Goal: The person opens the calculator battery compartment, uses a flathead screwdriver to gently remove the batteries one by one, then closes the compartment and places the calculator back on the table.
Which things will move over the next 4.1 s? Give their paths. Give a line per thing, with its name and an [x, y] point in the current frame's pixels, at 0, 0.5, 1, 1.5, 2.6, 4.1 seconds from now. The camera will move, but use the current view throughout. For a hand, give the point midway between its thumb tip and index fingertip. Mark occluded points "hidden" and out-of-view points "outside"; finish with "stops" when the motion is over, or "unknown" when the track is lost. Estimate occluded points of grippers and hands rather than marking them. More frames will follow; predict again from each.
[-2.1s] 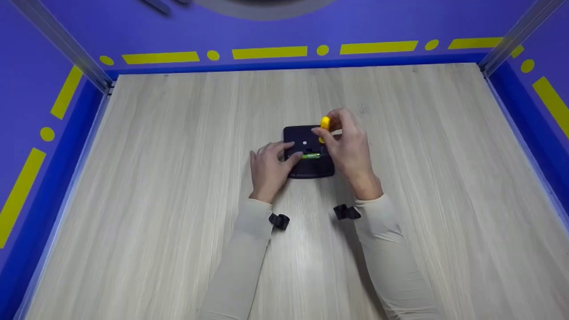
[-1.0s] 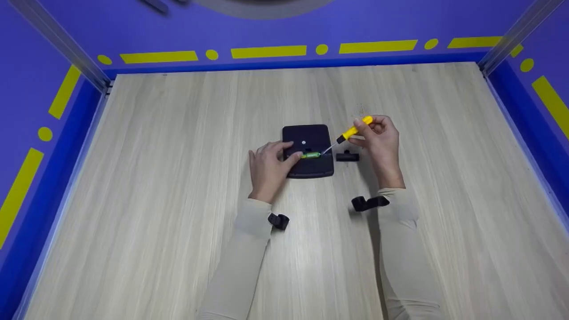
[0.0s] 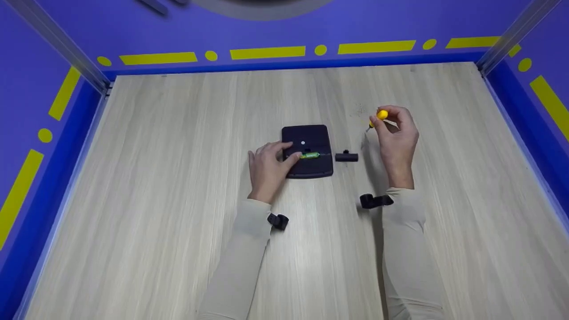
yellow-handled flathead screwdriver: [374, 122] [377, 122] [379, 119] [388, 118] [384, 128] [379, 139]
right hand: [378, 117] [375, 119] [379, 116] [387, 115] [397, 133] [384, 147]

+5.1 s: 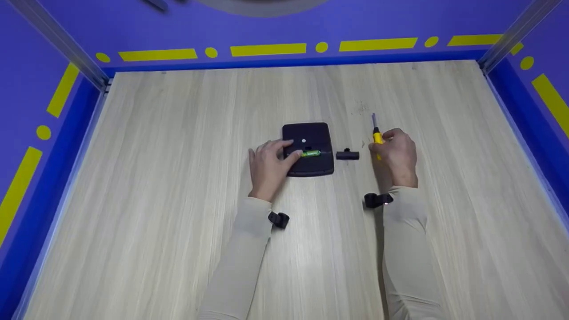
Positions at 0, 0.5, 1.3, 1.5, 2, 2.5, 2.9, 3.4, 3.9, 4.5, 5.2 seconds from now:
yellow-handled flathead screwdriver: [377, 137] [373, 121] stops
green battery: [310, 153] [310, 153] [310, 153] [310, 153] [307, 154] [307, 153] [308, 153] [316, 146] [334, 138] [342, 137] [342, 141]
right hand: [381, 145] [370, 131] [321, 149] [316, 153] [313, 158] [314, 157] [314, 155] [323, 149] [341, 142] [349, 142] [348, 146]

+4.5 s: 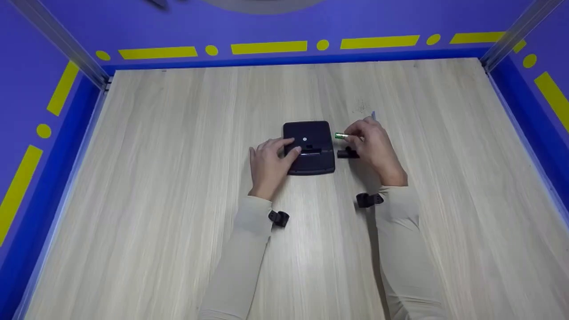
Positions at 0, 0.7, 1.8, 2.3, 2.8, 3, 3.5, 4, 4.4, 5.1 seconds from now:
right hand: [350, 140] [349, 144] [348, 143] [350, 140] [349, 139] [349, 139] [356, 145] [352, 154] [352, 154] [353, 143]

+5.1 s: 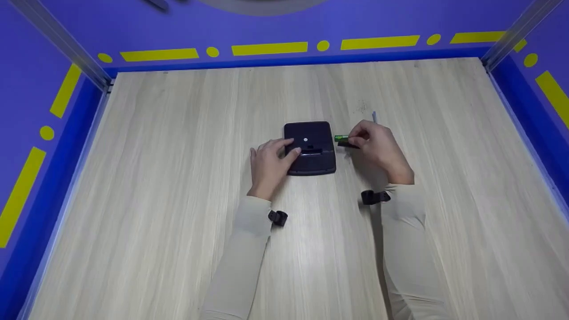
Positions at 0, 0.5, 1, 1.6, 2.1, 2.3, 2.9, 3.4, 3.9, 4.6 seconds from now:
black battery compartment cover: [349, 145] [338, 139] [325, 143] [311, 150] stops
right hand: [354, 143] [343, 138] [329, 141] [316, 150] [314, 151] [314, 151] [315, 151] stops

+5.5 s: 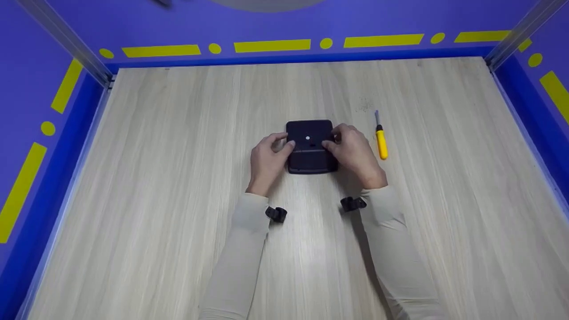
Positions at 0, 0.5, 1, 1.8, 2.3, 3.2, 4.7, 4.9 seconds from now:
black calculator: [311, 147] [311, 147] [311, 144] [312, 131] [310, 128] [307, 132] [303, 134] [303, 135]
left hand: [294, 142] [292, 145] [290, 147] [290, 135] [289, 132] [285, 131] [280, 133] [281, 135]
right hand: [332, 142] [331, 141] [331, 138] [340, 127] [335, 127] [334, 129] [330, 130] [329, 131]

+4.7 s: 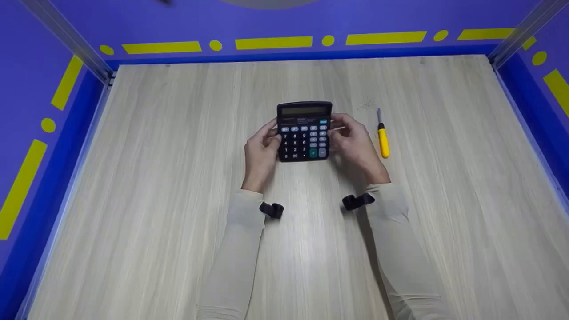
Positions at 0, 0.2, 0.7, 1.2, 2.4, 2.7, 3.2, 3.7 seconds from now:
left hand: [282, 131] [282, 133] [281, 136] [280, 138] stops

